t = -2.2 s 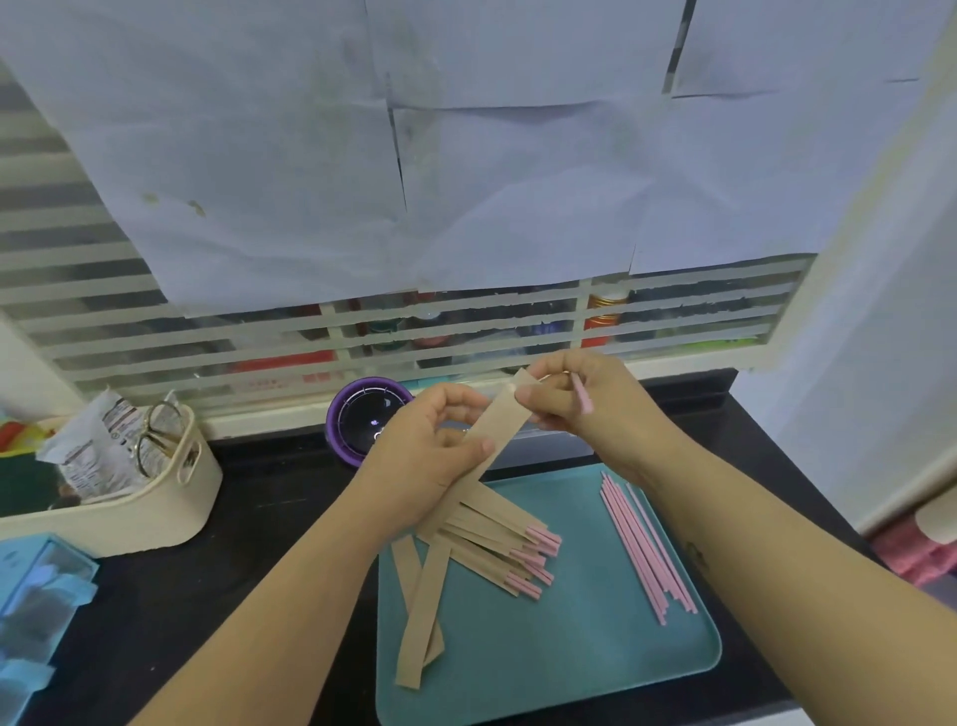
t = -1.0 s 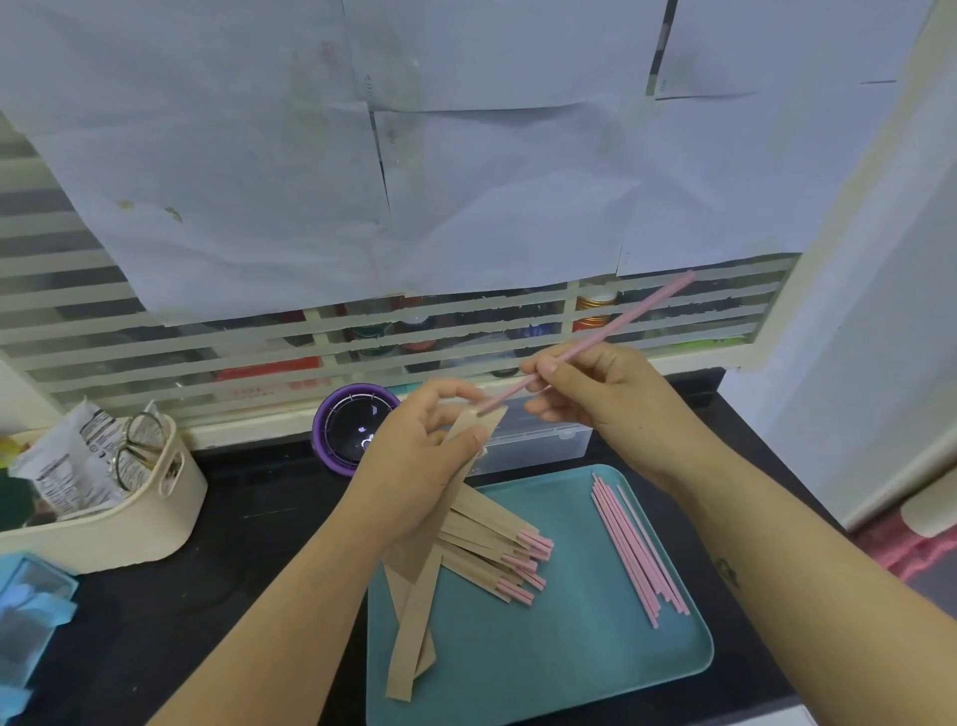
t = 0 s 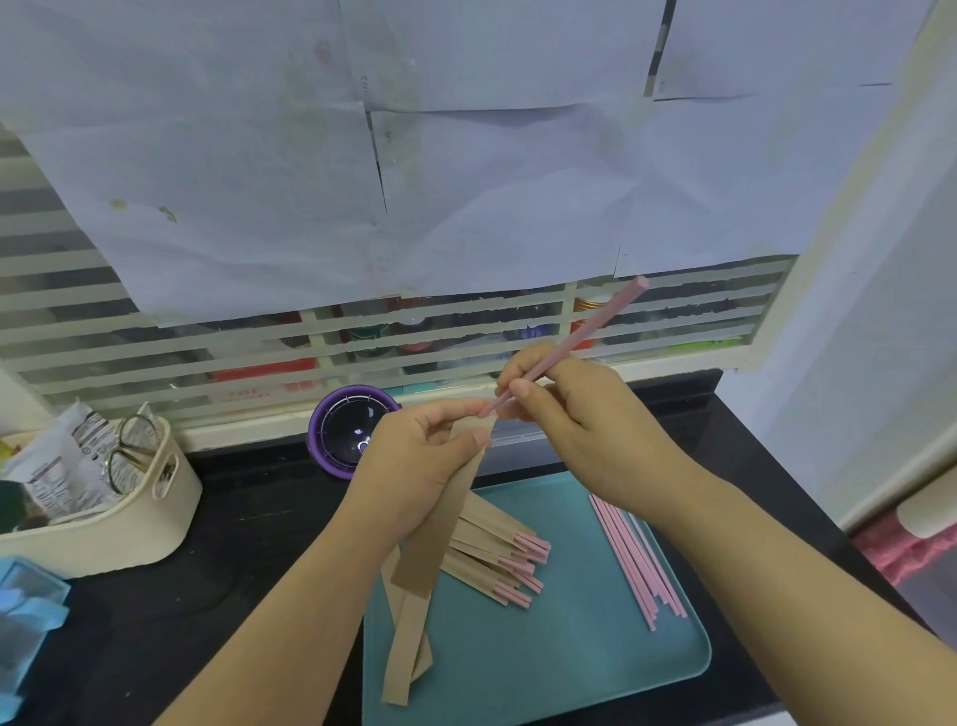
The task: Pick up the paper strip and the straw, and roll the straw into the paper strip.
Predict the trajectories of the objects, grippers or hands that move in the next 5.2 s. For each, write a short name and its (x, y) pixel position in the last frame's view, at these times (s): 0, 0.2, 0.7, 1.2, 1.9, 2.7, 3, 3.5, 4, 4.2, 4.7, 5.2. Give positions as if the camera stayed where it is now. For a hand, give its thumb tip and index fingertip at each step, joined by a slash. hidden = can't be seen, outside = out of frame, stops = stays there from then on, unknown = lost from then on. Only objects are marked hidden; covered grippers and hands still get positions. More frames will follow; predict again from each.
brown paper sleeve: (444, 503) (449, 507) (444, 518) (454, 531) (473, 550) (475, 543) (482, 546) (476, 483) (480, 492) (464, 485) (459, 519) (455, 518)
pink straw: (568, 344) (559, 366) (557, 359) (566, 356) (570, 377) (531, 385) (535, 391) (497, 435) (487, 461) (471, 455) (464, 497) (459, 498)
left hand: (486, 430)/(496, 397) (482, 432)/(484, 398) (485, 448)/(487, 418) (510, 469)/(519, 442) (524, 483)/(520, 430) (513, 474)/(512, 438) (522, 471)/(521, 435) (512, 462)/(511, 427) (510, 463)/(511, 444) (493, 458)/(494, 448) (484, 492)/(484, 474) (478, 489)/(479, 475)
right hand: (508, 380)/(492, 388) (501, 391)/(487, 403) (509, 388)/(490, 408) (530, 380)/(523, 402) (545, 409)/(544, 414) (492, 411)/(502, 408) (527, 344)/(538, 295) (520, 364)/(504, 335) (512, 381)/(497, 358) (565, 413)/(552, 394) (639, 568)/(633, 571) (629, 577)/(628, 572)

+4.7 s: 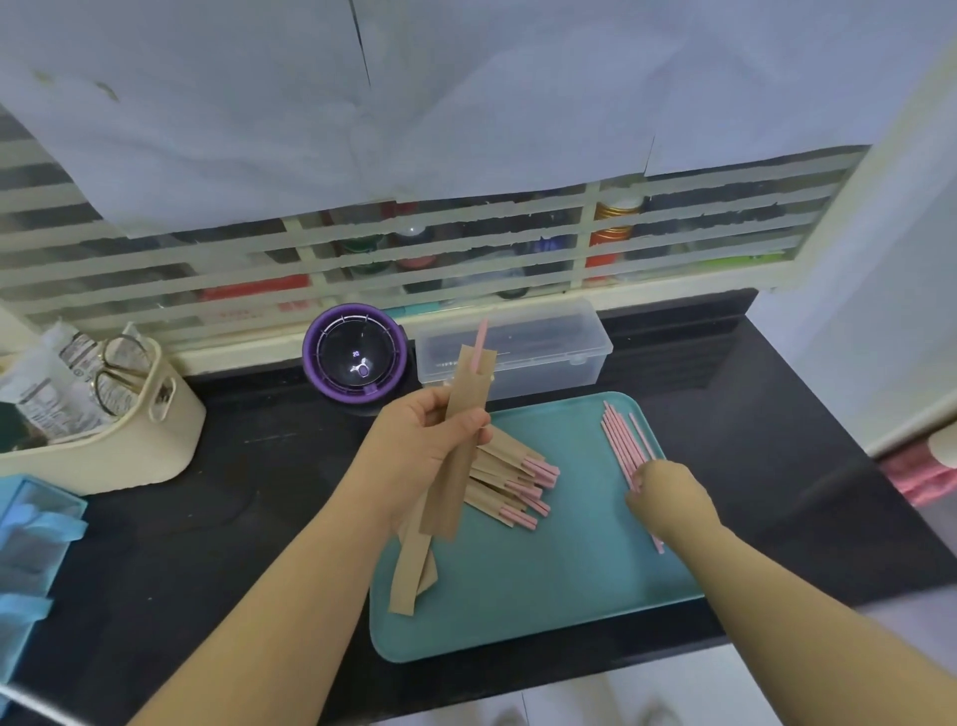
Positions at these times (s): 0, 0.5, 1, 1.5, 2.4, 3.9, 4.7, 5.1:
brown paper sleeve: (459, 443) (456, 440) (453, 440) (446, 393) (459, 406) (446, 409) (473, 430) (485, 435)
pink straw: (464, 421) (458, 422) (455, 420) (455, 372) (473, 384) (469, 405) (496, 445) (502, 444)
pink straw: hidden (624, 489) (615, 498) (608, 270) (586, 218) (470, 409) (499, 441) (505, 440)
brown paper sleeve: (414, 549) (414, 549) (414, 549) (414, 549) (414, 549) (414, 549) (414, 549) (407, 529)
left hand: (485, 415)/(487, 397) (479, 412)/(481, 397) (476, 409)/(477, 394) (476, 360)/(477, 350) (500, 381)/(503, 372) (478, 421)/(486, 399) (440, 531)/(419, 489) (425, 516)/(412, 472)
right hand: (649, 493)/(642, 496) (638, 502)/(637, 497) (623, 502)/(628, 509) (601, 276)/(579, 268) (584, 190)/(571, 206) (522, 372)/(520, 375) (545, 464)/(540, 465) (558, 459)/(559, 460)

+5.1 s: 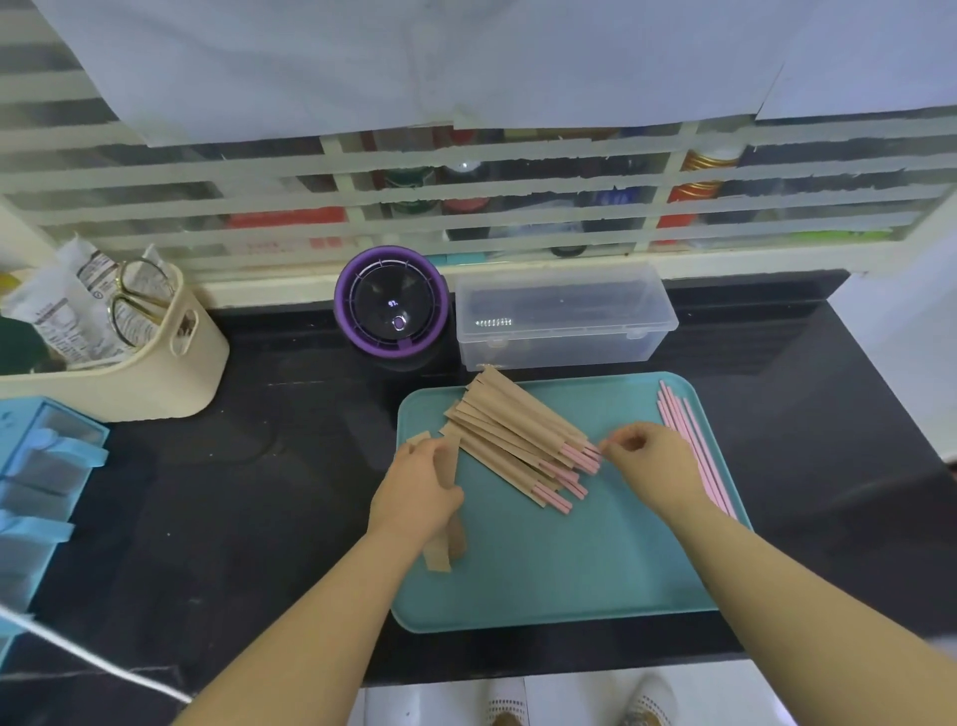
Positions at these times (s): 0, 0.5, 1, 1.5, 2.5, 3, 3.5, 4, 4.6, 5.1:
brown paper sleeve: (440, 501) (463, 450) (482, 404) (453, 248) (529, 198) (487, 269) (507, 386) (474, 394) (507, 382) (478, 420)
pink straw: hidden (677, 455) (671, 387) (632, 334) (710, 240) (686, 258) (781, 198) (757, 141) (699, 237) (675, 247)
pink straw: hidden (670, 470) (702, 486) stops
left hand: (456, 485)/(444, 436) (467, 418)/(468, 409) (480, 401)/(497, 404) (442, 220)/(464, 248) (507, 210)/(534, 258) (570, 272)/(589, 216) (572, 290)/(586, 221) (539, 275)/(554, 238) (517, 298)/(533, 265) (517, 321)/(523, 282)
right hand: (606, 441)/(606, 443) (689, 469)/(688, 470) (681, 386)/(657, 375) (546, 296)/(516, 330) (627, 284)/(620, 271) (584, 264)/(573, 279) (801, 105)/(666, 167) (669, 168)/(618, 173) (603, 248)/(558, 250) (585, 266)/(537, 281)

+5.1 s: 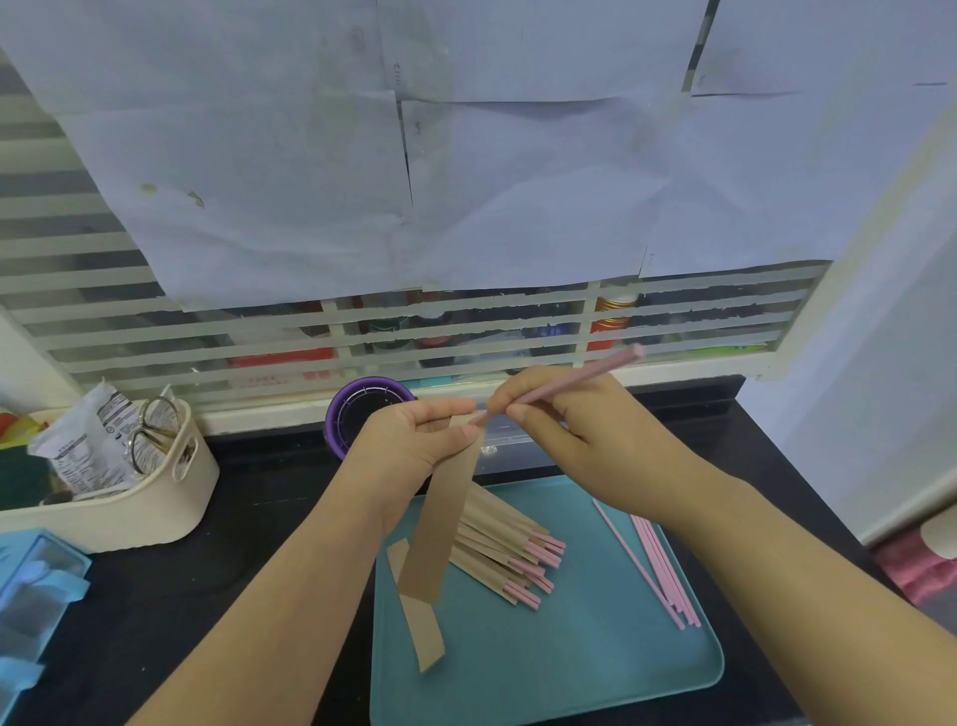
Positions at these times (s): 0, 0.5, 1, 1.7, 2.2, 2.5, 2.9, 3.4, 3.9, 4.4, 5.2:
brown paper sleeve: (443, 506) (465, 512) (463, 528) (478, 556) (479, 560) (483, 555) (487, 554) (482, 508) (488, 504) (477, 503) (470, 524)
pink straw: (559, 385) (550, 411) (549, 386) (567, 373) (560, 388) (547, 383) (543, 386) (541, 401) (513, 439) (485, 477) (476, 497)
pink straw: (639, 563) (639, 563) (639, 563) (639, 563) (639, 563) (639, 563) (639, 563) (639, 563) (639, 563) (639, 563) (617, 573)
left hand: (471, 434)/(475, 405) (474, 432)/(476, 414) (493, 451)/(489, 428) (523, 475)/(517, 443) (533, 479)/(524, 438) (524, 472)/(521, 433) (529, 470)/(524, 430) (531, 470)/(530, 464) (531, 462)/(530, 455) (514, 466)/(517, 457) (503, 484)/(503, 473)
right hand: (506, 399)/(478, 409) (502, 413)/(481, 420) (505, 409)/(484, 430) (537, 390)/(537, 407) (528, 394)/(546, 422) (511, 397)/(533, 423) (501, 416)/(531, 438) (511, 390)/(523, 406) (530, 374)/(533, 344) (590, 444)/(581, 438) (618, 569)/(612, 570)

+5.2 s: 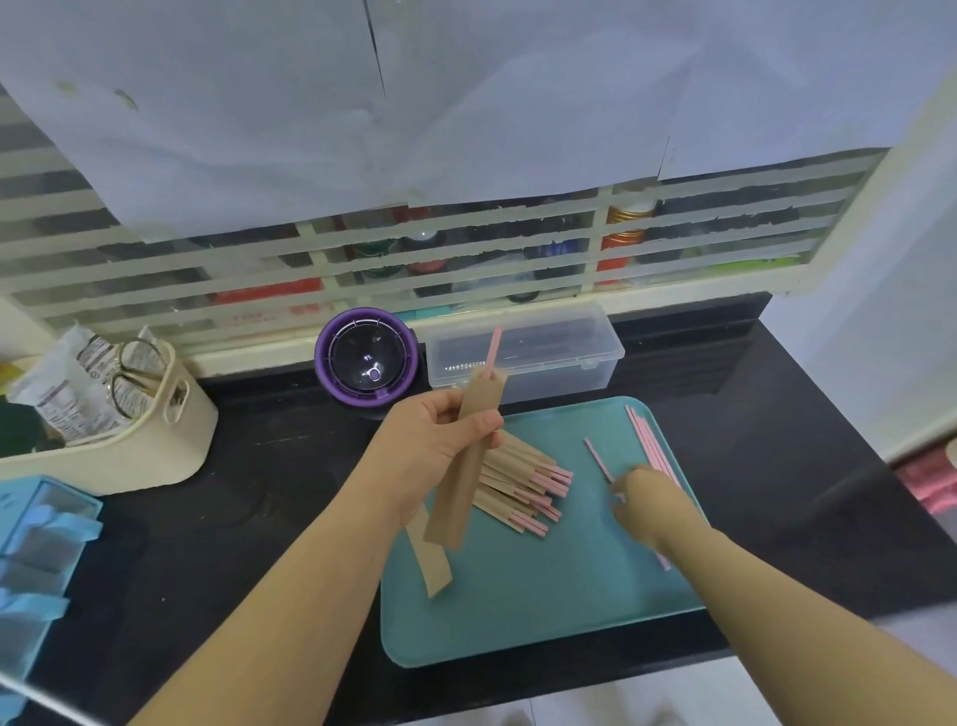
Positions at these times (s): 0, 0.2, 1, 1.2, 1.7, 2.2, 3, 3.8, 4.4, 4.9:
brown paper sleeve: (467, 458) (457, 463) (460, 432) (462, 431) (487, 445) (499, 467) (508, 476) (495, 506) (483, 486) (477, 421)
pink straw: (473, 430) (464, 431) (464, 405) (468, 404) (498, 415) (508, 434) (515, 440) (500, 474) (484, 462) (490, 410)
pink straw: (625, 501) (621, 506) (664, 180) (634, 200) (624, 241) (620, 250) (574, 291) (519, 415) (491, 462) (492, 414)
left hand: (501, 416)/(501, 404) (492, 419)/(493, 408) (486, 376)/(495, 380) (494, 372)/(503, 375) (524, 403)/(536, 379) (537, 431)/(557, 373) (545, 424)/(567, 378) (534, 429)/(557, 378) (514, 414)/(544, 361) (494, 388)/(488, 333)
right hand: (627, 496)/(620, 497) (627, 504)/(626, 492) (613, 197)/(576, 203) (599, 202)/(557, 242) (597, 232)/(562, 281) (589, 257)/(567, 297) (565, 246)/(589, 163) (548, 292)/(528, 273) (540, 345)/(488, 319) (542, 371)/(543, 379)

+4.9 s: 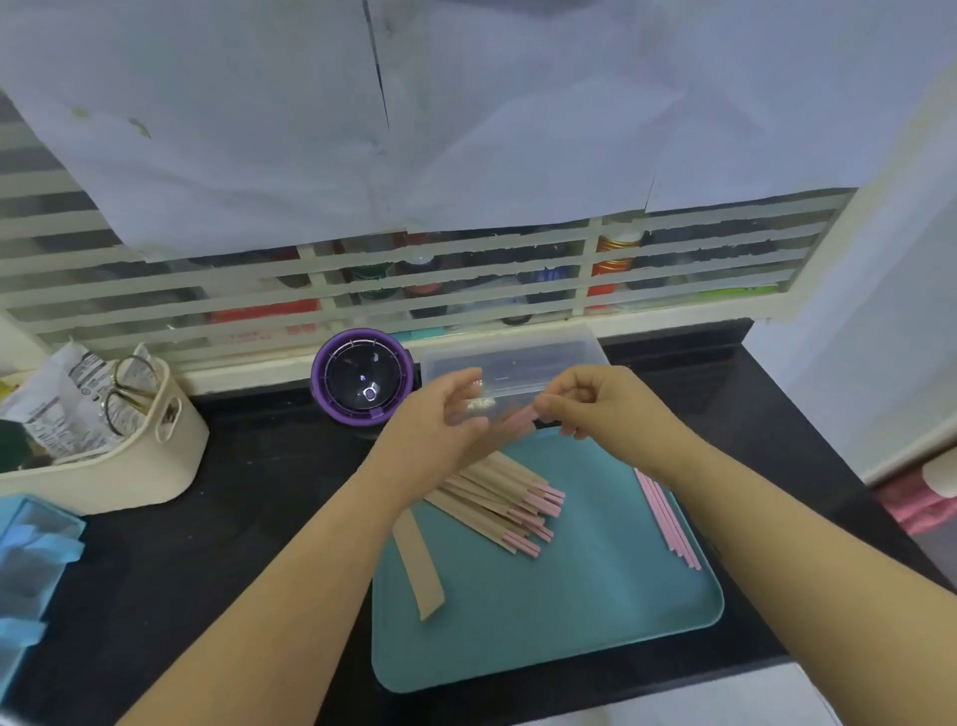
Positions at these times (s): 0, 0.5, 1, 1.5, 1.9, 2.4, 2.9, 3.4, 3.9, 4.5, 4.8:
brown paper sleeve: (471, 448) (480, 482) stops
pink straw: (484, 437) (498, 486) (500, 493) (500, 493) (500, 493) (500, 493) hidden hidden hidden hidden hidden
pink straw: (486, 442) (499, 481) (502, 489) (502, 489) (502, 489) (502, 489) hidden hidden hidden hidden hidden
brown paper sleeve: (416, 558) (416, 558) (416, 558) (417, 563) (409, 571) (406, 574) (469, 541) (472, 534) (474, 527) (470, 473) (448, 460)
brown paper sleeve: hidden hidden hidden hidden hidden hidden (474, 544) (499, 541) (575, 584) stops
pink straw: hidden hidden hidden (627, 499) (609, 506) (601, 487) (547, 450) (542, 463) (628, 487) (600, 293) (572, 293)
left hand: (489, 416)/(483, 363) (400, 554)/(422, 526) (417, 572)/(430, 553) (423, 562)/(434, 549) (423, 569)/(437, 558) (437, 571)/(447, 563) (500, 515)/(500, 503) (496, 487)/(496, 496) (493, 483)/(491, 476) (485, 401)/(498, 411) (481, 375)/(451, 362)
right hand: (535, 400)/(536, 407) (537, 503)/(542, 504) (594, 501)/(591, 496) (627, 522)/(636, 504) (632, 521)/(634, 532) (616, 494)/(613, 496) (543, 476)/(524, 473) (529, 492)/(533, 499) (592, 514)/(609, 516) (620, 257)/(577, 278) (573, 265)/(558, 278)

